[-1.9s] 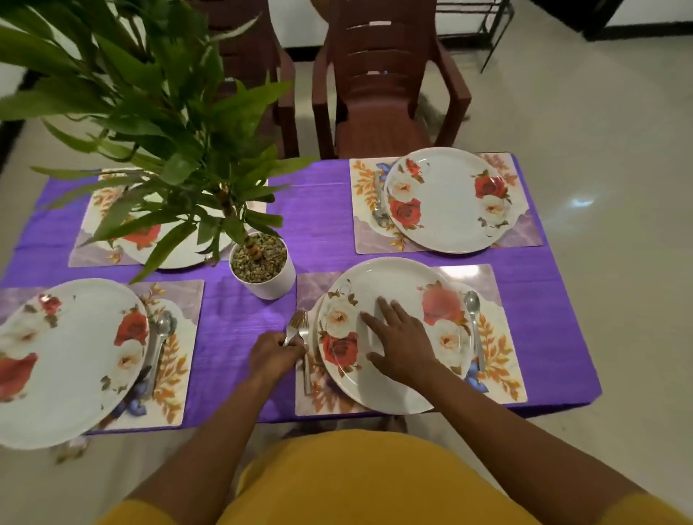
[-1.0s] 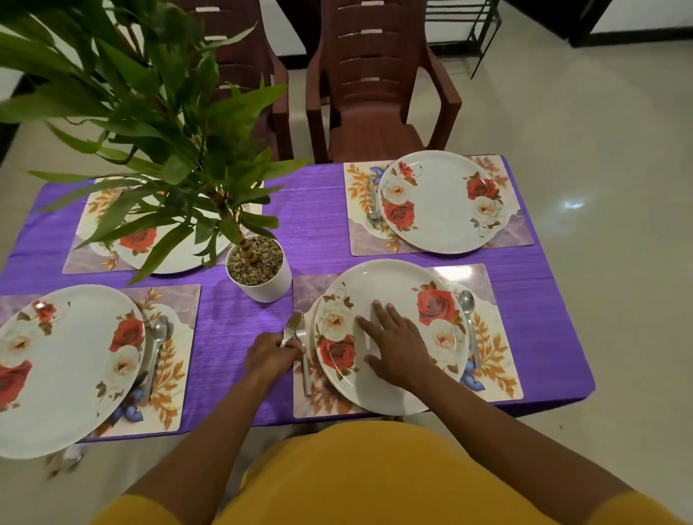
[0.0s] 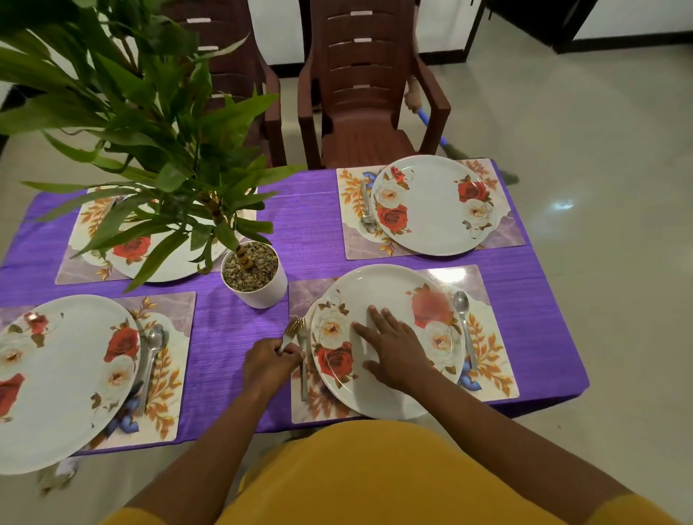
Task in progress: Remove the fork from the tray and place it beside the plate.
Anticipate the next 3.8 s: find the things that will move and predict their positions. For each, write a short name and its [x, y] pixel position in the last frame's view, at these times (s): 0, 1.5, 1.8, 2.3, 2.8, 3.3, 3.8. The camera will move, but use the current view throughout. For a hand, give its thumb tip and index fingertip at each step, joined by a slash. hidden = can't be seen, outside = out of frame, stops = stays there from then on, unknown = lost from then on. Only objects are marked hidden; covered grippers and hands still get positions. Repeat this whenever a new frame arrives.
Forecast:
silver fork: [284, 345] [283, 345] [282, 345] [280, 343] [317, 340] [391, 362] [437, 360]
silver fork: [281, 346] [282, 346] [281, 346] [279, 344] [316, 342] [387, 367] [388, 352]
left hand: [301, 353]/[300, 357] [300, 353]/[300, 358] [301, 351]/[296, 362] [295, 352]/[292, 364] [315, 334]/[335, 344] [401, 349]/[413, 364] [398, 340]/[411, 353]
right hand: [362, 358]/[355, 318] [362, 359]/[355, 318] [362, 361]/[355, 320] [362, 361]/[354, 322] [360, 326]/[359, 321] [410, 336]/[412, 337] [464, 339]/[460, 340]

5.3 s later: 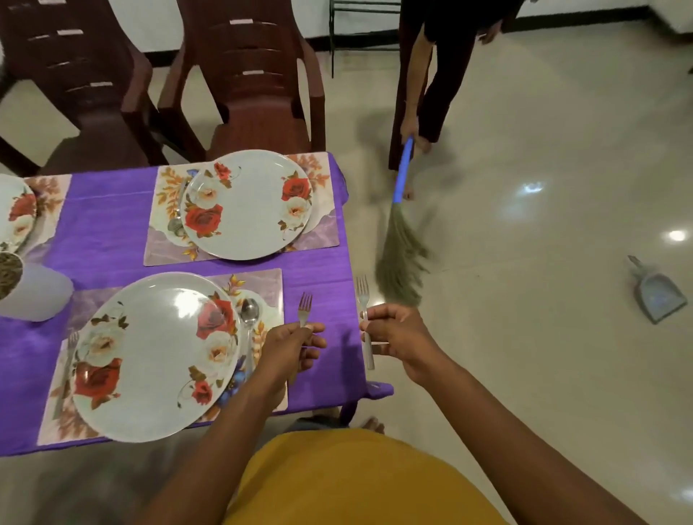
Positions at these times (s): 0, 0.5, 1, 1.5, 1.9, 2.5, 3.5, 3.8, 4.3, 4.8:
silver fork: [365, 322] [380, 286] [409, 258] [397, 222] [359, 192] [321, 170] [283, 185] [292, 200] [323, 194] [318, 192]
silver fork: [300, 330] [337, 293] [373, 285] [369, 244] [338, 199] [303, 175] [281, 193] [293, 209] [334, 199] [332, 192]
left hand: [309, 328]/[322, 331] [344, 292]/[358, 293] [379, 280]/[390, 276] [373, 235]/[381, 231] [349, 189]/[352, 188] [309, 164]/[313, 166] [273, 182]/[278, 180] [284, 201]/[287, 197] [323, 193]/[327, 192] [320, 188]/[320, 184]
right hand: [363, 328]/[364, 320] [380, 289]/[381, 285] [414, 258]/[412, 255] [401, 221]/[400, 219] [360, 188]/[358, 186] [323, 161]/[315, 154] [265, 156]/[258, 155] [266, 179]/[252, 186] [276, 189]/[255, 212] [272, 183]/[250, 210]

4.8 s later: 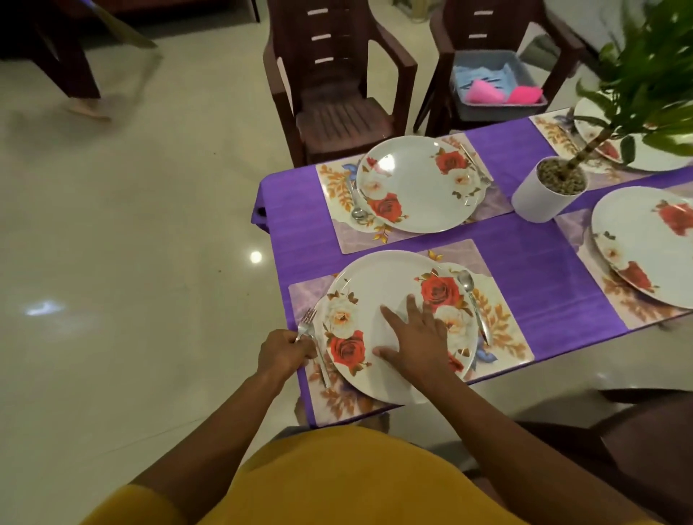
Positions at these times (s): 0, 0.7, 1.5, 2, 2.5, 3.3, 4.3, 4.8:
silver fork: [297, 340] [306, 331] [305, 335] [304, 331] [365, 349] [478, 331] [507, 309] [580, 276]
left hand: [313, 349]/[313, 353] [326, 332]/[323, 338] [328, 342]/[325, 344] [315, 334]/[321, 344] [365, 348]/[382, 372] [480, 329]/[482, 326] [509, 306]/[510, 301] [582, 277]/[580, 273]
right hand: [373, 343]/[387, 300] [373, 344]/[387, 302] [376, 350]/[386, 307] [370, 333]/[373, 320] [394, 339]/[389, 336] [515, 304]/[509, 301] [567, 289]/[565, 285] [648, 247]/[641, 236]

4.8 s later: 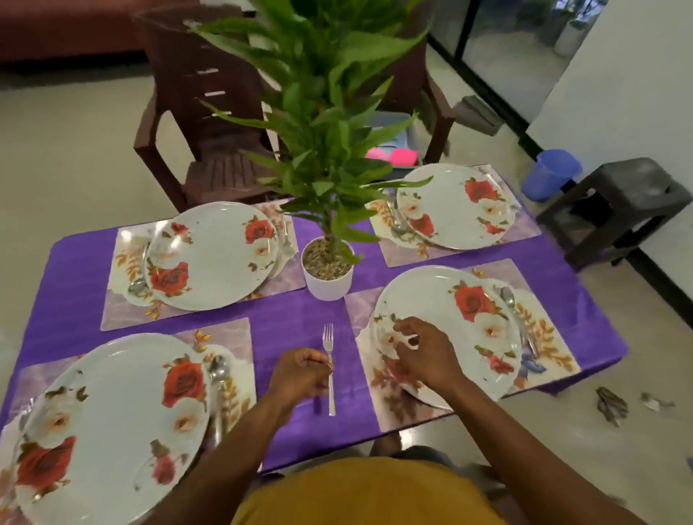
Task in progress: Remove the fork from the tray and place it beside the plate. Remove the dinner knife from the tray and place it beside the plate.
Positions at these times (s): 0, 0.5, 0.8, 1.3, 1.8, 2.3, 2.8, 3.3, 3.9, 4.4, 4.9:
silver fork: [329, 369] [365, 364] stops
left hand: [327, 372]/[328, 367] [363, 367]/[362, 363] [366, 366]/[365, 363] [366, 362]/[363, 359] [353, 357]/[358, 353] [379, 346]/[385, 342] [443, 334]/[451, 330] [475, 327]/[483, 324] [506, 308]/[511, 309] [549, 289]/[557, 286] [591, 268]/[593, 264]
right hand: [393, 342]/[396, 327] [431, 358]/[429, 317] [430, 357]/[429, 314] [430, 358]/[429, 314] [429, 357]/[430, 316] [443, 350]/[451, 320] [499, 313]/[489, 295] [523, 301]/[511, 284] [554, 297]/[543, 279] [597, 269]/[584, 257] [629, 241]/[618, 235]

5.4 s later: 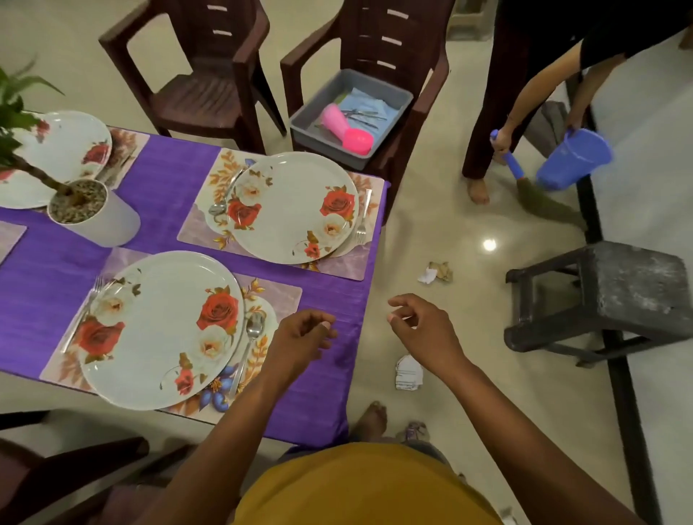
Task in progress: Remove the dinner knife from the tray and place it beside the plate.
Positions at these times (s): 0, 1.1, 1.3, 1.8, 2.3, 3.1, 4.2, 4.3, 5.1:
left hand: [324, 323]/[331, 321] [366, 255]/[373, 251] [369, 226]/[376, 223] [364, 170]/[369, 173] [364, 140]/[370, 138] [376, 76]/[381, 72] [362, 108]/[364, 103] stops
right hand: [391, 316]/[389, 304] [406, 235]/[401, 233] [406, 212]/[401, 208] [394, 159]/[391, 159] [396, 121]/[391, 121] [396, 61]/[392, 62] [363, 119]/[365, 112] [362, 121]/[364, 112] [360, 122]/[363, 123]

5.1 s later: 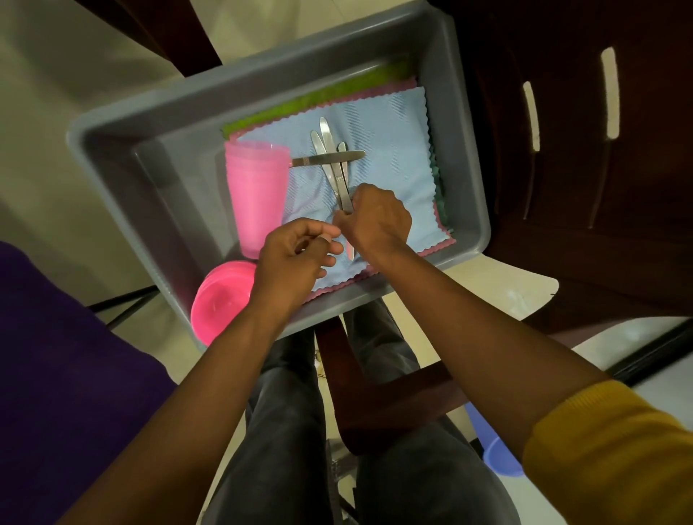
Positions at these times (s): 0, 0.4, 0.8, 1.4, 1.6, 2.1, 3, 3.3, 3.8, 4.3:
bunch of silver dinner knives: [341, 186] [338, 192] [342, 191] [346, 224] [348, 250] [295, 237] [276, 244] [275, 248] [225, 344] outside
silver dinner knife: [317, 160] [317, 160] [317, 160] [317, 160] [317, 160] [317, 160] [321, 166] [358, 196] [293, 325] outside
left hand: [322, 237]/[337, 235] [319, 246]/[333, 245] [315, 252]/[330, 248] [331, 259]/[339, 254] [338, 242]/[350, 252] [293, 233]/[315, 243] [276, 251]/[298, 251] [284, 262]/[299, 255] [246, 337]/[268, 319] outside
right hand: [335, 203]/[351, 198] [336, 205]/[349, 201] [339, 206]/[354, 205] [336, 242]/[356, 250] [339, 272]/[356, 280] [338, 279]/[331, 280] [331, 165]/[337, 154] [373, 214]/[379, 215] [317, 379]/[334, 366] outside

